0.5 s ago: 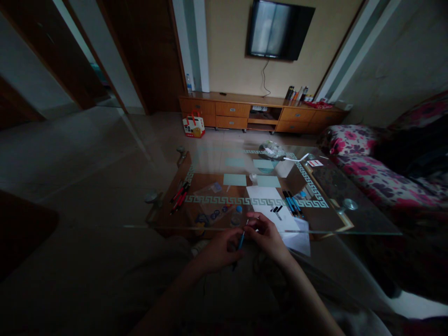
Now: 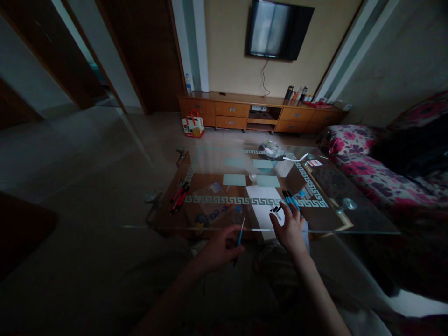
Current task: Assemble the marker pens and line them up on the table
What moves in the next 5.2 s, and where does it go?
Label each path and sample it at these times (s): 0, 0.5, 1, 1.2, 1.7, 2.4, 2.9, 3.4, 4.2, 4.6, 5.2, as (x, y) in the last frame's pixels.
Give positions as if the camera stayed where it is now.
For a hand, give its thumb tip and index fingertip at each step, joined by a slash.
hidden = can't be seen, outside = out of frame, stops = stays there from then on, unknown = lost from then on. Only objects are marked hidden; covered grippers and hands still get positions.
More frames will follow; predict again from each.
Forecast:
black pen grip sleeve: (279, 209) (279, 209) (279, 209) (285, 208) (264, 221) (256, 222) (255, 223) (254, 225) (250, 232) stops
left hand: (244, 251)/(245, 232) (244, 250)/(245, 231) (244, 251)/(245, 231) (243, 251)/(245, 231) (242, 255)/(247, 237) (241, 259)/(249, 241) (241, 259)/(249, 241) (241, 258)/(249, 240) (242, 249)/(246, 241) (243, 246)/(247, 237) (242, 244)/(249, 236)
right hand: (273, 214)/(280, 203) (270, 216)/(278, 202) (273, 215)/(282, 200) (280, 212)/(288, 199) (269, 215)/(268, 209) (261, 220)/(261, 214) (260, 220)/(259, 215) (259, 222)/(258, 217) (255, 229)/(254, 221) (254, 229)/(253, 221) (253, 227)/(248, 226)

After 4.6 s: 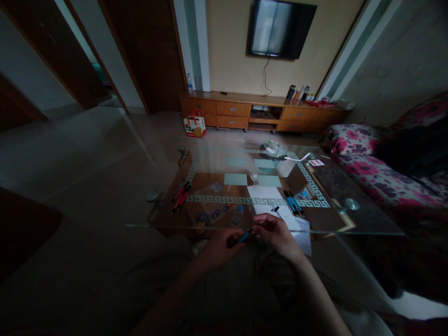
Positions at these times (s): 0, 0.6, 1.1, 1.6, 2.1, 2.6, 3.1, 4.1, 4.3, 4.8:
blue and black pen barrel: (243, 238) (243, 239) (241, 235) (241, 235) (241, 236) (242, 235) (242, 235) (241, 232) (239, 226) (238, 227)
black pen grip sleeve: (251, 231) (252, 235) (250, 231) (251, 231) (250, 233) (251, 233) (251, 233) (250, 229) (248, 219) (248, 220)
left hand: (244, 245)/(248, 237) (243, 243)/(250, 235) (241, 239)/(248, 232) (242, 239)/(249, 231) (241, 239)/(247, 231) (241, 239)/(248, 231) (242, 240)/(248, 232) (239, 236)/(244, 231) (235, 232)/(239, 227) (236, 232)/(239, 228)
right hand: (255, 228)/(254, 220) (254, 226)/(249, 225) (256, 229)/(251, 215) (256, 228)/(251, 217) (255, 226)/(250, 218) (256, 226)/(249, 219) (256, 228)/(247, 220) (261, 219)/(257, 212) (269, 216)/(269, 207) (265, 220)/(272, 206)

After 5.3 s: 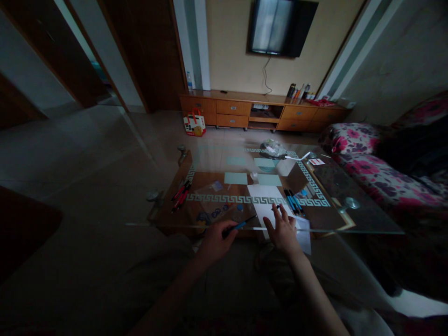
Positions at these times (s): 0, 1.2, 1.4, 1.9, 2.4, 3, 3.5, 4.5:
short black pen nose piece: (277, 206) (269, 208) (268, 214) (267, 216) (267, 213) (263, 213) (261, 215) (257, 219)
right hand: (268, 218)/(274, 205) (270, 212)/(272, 210) (272, 210)/(271, 208) (270, 213)/(269, 214) (272, 212)/(271, 212) (270, 213)/(268, 207) (266, 216)/(264, 211) (259, 222)/(258, 214)

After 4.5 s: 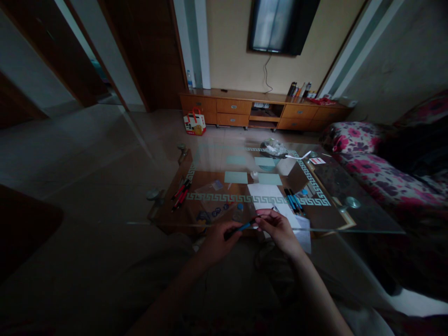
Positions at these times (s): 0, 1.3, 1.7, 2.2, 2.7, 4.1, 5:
blue and black pen barrel: (244, 227) (242, 226) (242, 226) (242, 227) (243, 234) (230, 228) (236, 227)
black pen grip sleeve: (253, 222) (252, 220) (252, 221) (251, 224) (249, 232) (238, 223) (243, 225)
short black pen nose piece: (257, 218) (258, 217) (257, 218) (255, 222) hidden (244, 220) (248, 224)
small metal pen tip: hidden (273, 209) (273, 209) (273, 209) (273, 209) (274, 210) (254, 224)
right hand: (258, 221)/(258, 213) (260, 218)/(257, 217) (259, 220)/(256, 219) (257, 224)/(255, 223) (253, 234)/(250, 232) (276, 211)/(274, 210) (258, 227)/(256, 223)

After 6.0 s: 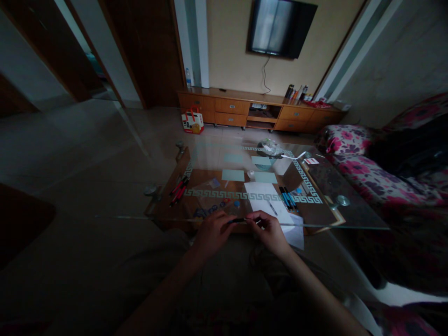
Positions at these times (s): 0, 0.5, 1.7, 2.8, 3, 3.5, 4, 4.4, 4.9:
blue and black pen barrel: (234, 221) (235, 221) (234, 224) (236, 224) (236, 224) (237, 224) (248, 221) stops
black pen grip sleeve: (240, 220) (241, 221) (241, 223) (243, 223) (243, 223) (245, 220) (256, 213) stops
small metal pen tip: (246, 219) (246, 220) hidden hidden hidden hidden (264, 204) (260, 203) (256, 204)
left hand: (234, 224)/(238, 218) (234, 225)/(239, 219) (235, 227)/(239, 221) (235, 226)/(238, 224) (235, 227)/(237, 225) (236, 227)/(237, 224) (237, 239)/(246, 221) (238, 246)/(248, 227) (237, 244)/(245, 231)
right hand: (250, 220)/(247, 218) (249, 221)/(246, 221) (249, 222)/(249, 227) (251, 219)/(252, 229) (251, 219)/(252, 230) (247, 223)/(247, 224) (262, 209)/(262, 214) (259, 210)/(256, 212) (253, 216)/(249, 218)

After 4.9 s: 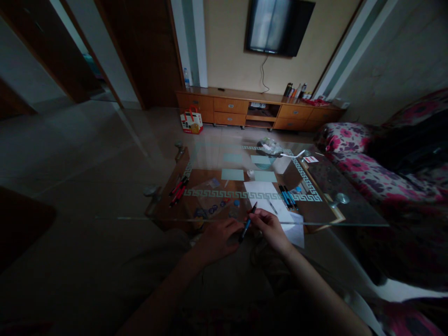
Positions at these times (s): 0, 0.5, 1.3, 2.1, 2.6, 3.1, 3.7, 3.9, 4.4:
blue and black pen barrel: (248, 223) (247, 224) (284, 192) (292, 196) stops
black pen grip sleeve: (253, 211) (252, 212) (288, 183) (289, 190) stops
small metal pen tip: (256, 203) (256, 203) (290, 178) hidden hidden hidden hidden hidden hidden
left hand: (237, 244)/(246, 230) (238, 244)/(246, 230) (240, 238)/(243, 217) (238, 238)/(243, 223) (238, 238)/(243, 226) (221, 220)/(225, 210) (170, 197)/(168, 193) (174, 196)/(172, 194) (176, 195)/(172, 196)
right hand: (253, 215)/(249, 217) (251, 218)/(247, 219) (281, 197)/(281, 196) (300, 199)/(299, 198) (295, 199)/(294, 198) (297, 200)/(296, 198) (295, 195)/(296, 193) (292, 195)/(292, 193) (291, 196)/(291, 194)

